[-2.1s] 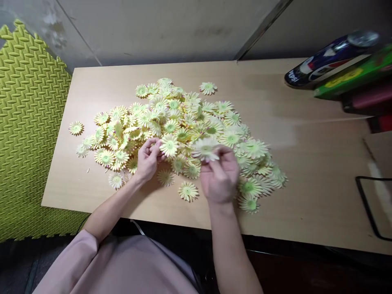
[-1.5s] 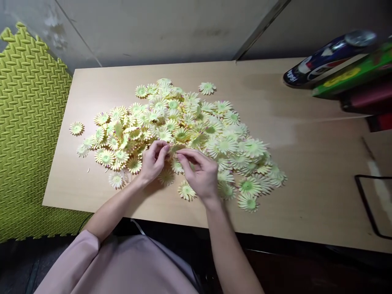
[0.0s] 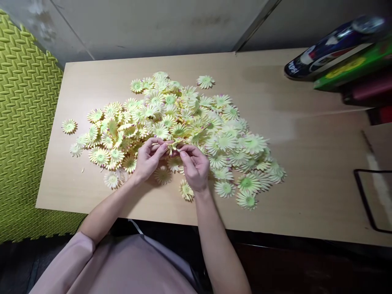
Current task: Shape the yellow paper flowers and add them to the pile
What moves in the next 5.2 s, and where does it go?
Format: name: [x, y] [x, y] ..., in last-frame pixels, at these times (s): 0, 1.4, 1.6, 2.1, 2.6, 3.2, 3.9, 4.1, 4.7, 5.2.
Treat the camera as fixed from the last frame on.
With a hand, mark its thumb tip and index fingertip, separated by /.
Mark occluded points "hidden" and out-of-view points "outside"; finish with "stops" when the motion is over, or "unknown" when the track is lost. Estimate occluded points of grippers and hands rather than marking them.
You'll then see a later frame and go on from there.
stack of yellow paper flowers: [173, 146] [175, 151] [172, 147] [170, 143] [174, 145] [174, 145] [177, 147] [176, 146] [181, 147] [181, 148]
pale yellow paper flower: hidden hidden [186, 151] [257, 147] hidden hidden hidden hidden hidden hidden
pile of pale yellow paper flowers: [244, 159] [244, 159] [244, 159] [244, 159] [244, 157] [253, 111] [256, 114] stops
left hand: [170, 146]/[164, 147] [169, 147]/[167, 150] [168, 145]/[164, 148] [163, 142]/[159, 145] [167, 143]/[163, 145] [168, 143]/[164, 145] [176, 150]/[173, 151] [175, 149]/[173, 149] [177, 154]/[180, 149] [176, 155]/[182, 149]
right hand: [181, 153]/[178, 152] [185, 156]/[182, 156] [192, 158]/[187, 154] [254, 151]/[242, 155] [211, 183]/[257, 164] [248, 115]/[296, 103] [174, 153]/[177, 153] [177, 153]/[175, 154] [178, 153]/[179, 154] [181, 152]/[180, 153]

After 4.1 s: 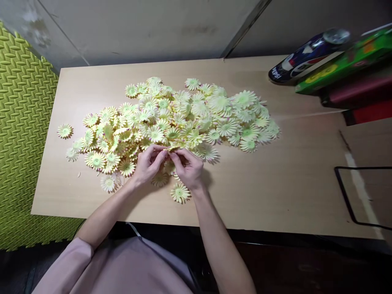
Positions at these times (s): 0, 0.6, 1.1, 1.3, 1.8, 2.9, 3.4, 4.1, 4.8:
left hand: [169, 152]/[168, 152] [172, 157]/[174, 152] [171, 158]/[176, 152] [171, 159]/[177, 153] [169, 160]/[177, 152] stops

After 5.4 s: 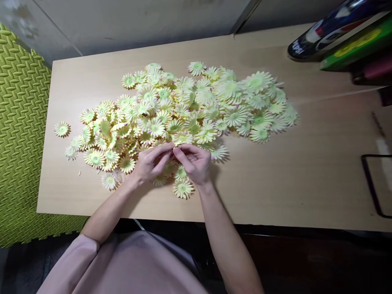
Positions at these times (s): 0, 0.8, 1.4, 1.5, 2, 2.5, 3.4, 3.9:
left hand: [168, 155]/[176, 147] [168, 155]/[176, 147] [168, 156]/[176, 148] [167, 156]/[175, 147] [168, 156]/[177, 147] [168, 156]/[176, 148] [168, 148]/[167, 147] [171, 153]/[170, 148]

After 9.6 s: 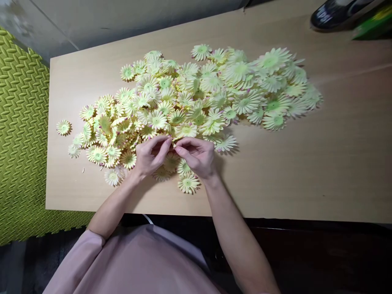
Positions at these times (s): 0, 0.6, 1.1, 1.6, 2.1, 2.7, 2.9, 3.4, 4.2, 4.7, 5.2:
stack of yellow paper flowers: [175, 143] [176, 139] [173, 139] [173, 140] [171, 139] [174, 140] [174, 140] [174, 140] [174, 140] [172, 138] [167, 135]
left hand: [172, 143]/[171, 142] [164, 136]/[162, 134] [174, 146]/[172, 144] [172, 146]/[171, 143] [161, 135]/[160, 138] [174, 146]/[174, 143] [173, 144]/[176, 141] [174, 144]/[176, 141] [175, 146]/[176, 145] [174, 146]/[173, 145] [157, 132]/[161, 134]
right hand: [176, 148]/[175, 151] [187, 144]/[187, 147] [176, 146]/[174, 149] [175, 146]/[173, 147] [183, 147]/[183, 151] [178, 146]/[178, 149] [178, 145]/[177, 149] [177, 144]/[176, 147] [176, 146]/[175, 148] [173, 147]/[171, 147] [192, 140]/[191, 144]

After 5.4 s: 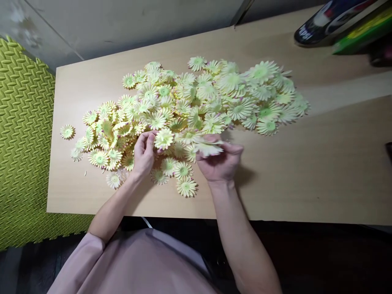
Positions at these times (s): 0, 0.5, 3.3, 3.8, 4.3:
stack of yellow paper flowers: [164, 139] [168, 143] [165, 151] [163, 150] [168, 149]
pale yellow paper flower: [208, 146] [261, 97] hidden hidden hidden
left hand: [154, 135]/[158, 138] [164, 138]/[162, 142] [168, 161]/[160, 141] [154, 152]/[154, 142] [168, 163]/[162, 148]
right hand: [222, 140]/[210, 146] [262, 116]/[267, 115] unknown

